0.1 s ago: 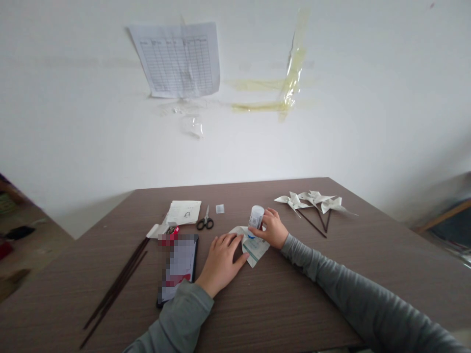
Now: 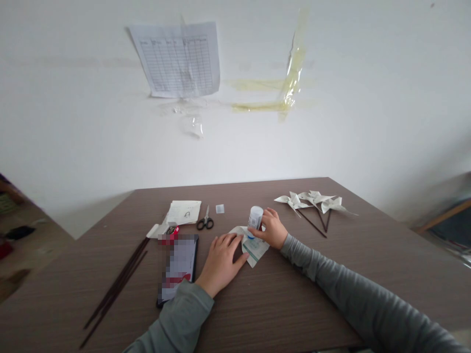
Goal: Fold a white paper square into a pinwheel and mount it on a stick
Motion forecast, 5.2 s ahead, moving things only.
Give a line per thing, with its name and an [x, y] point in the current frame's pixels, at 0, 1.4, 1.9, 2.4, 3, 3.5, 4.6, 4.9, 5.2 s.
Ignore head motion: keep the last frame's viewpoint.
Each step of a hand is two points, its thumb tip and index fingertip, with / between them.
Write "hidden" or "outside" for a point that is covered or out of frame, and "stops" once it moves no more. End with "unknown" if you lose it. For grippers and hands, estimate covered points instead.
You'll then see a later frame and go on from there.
white glue bottle with blue top: [255, 221] [253, 222] [261, 217] [266, 214] [268, 219] [266, 210] stops
right hand: [246, 229]/[257, 232] [246, 231]/[257, 234] [249, 223]/[257, 225] [253, 219]/[256, 216] [254, 224]/[254, 208] [269, 214]/[259, 201] [264, 210]/[266, 212] [262, 210]/[271, 207] [260, 213]/[266, 207]

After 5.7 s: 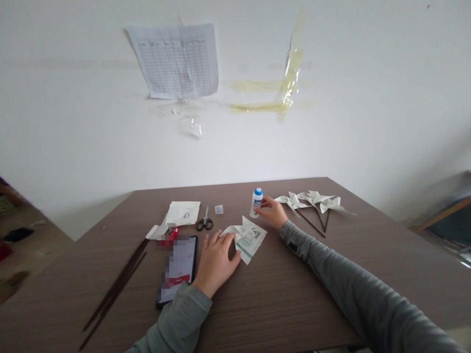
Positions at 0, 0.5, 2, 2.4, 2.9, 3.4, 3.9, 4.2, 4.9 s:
white glue bottle with blue top: [257, 203] [233, 199] stops
right hand: [249, 208]/[255, 204] [229, 207]/[231, 201] [251, 228]/[247, 227] [251, 252]/[249, 248] [250, 258]/[249, 248] [254, 248]/[249, 246] [251, 242]/[251, 249] [249, 239]/[248, 243] [250, 238]/[248, 242]

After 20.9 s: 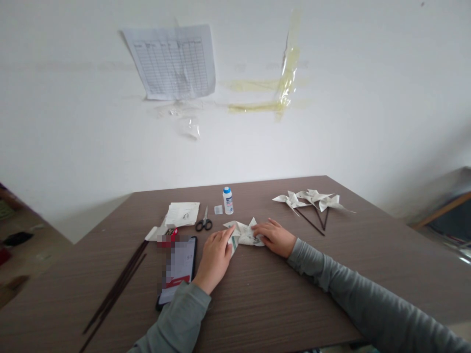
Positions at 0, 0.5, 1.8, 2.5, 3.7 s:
white glue bottle with blue top: [228, 201] [228, 201] [228, 201] [230, 200] [263, 204]
left hand: [227, 245]/[236, 228] [233, 245]/[238, 232] [221, 243]/[223, 233] [224, 243]/[224, 234] [237, 244]/[240, 234]
right hand: [264, 238]/[252, 241] [256, 241]/[250, 240] [235, 209]/[222, 204] [233, 204]/[220, 203] [266, 206]/[253, 200]

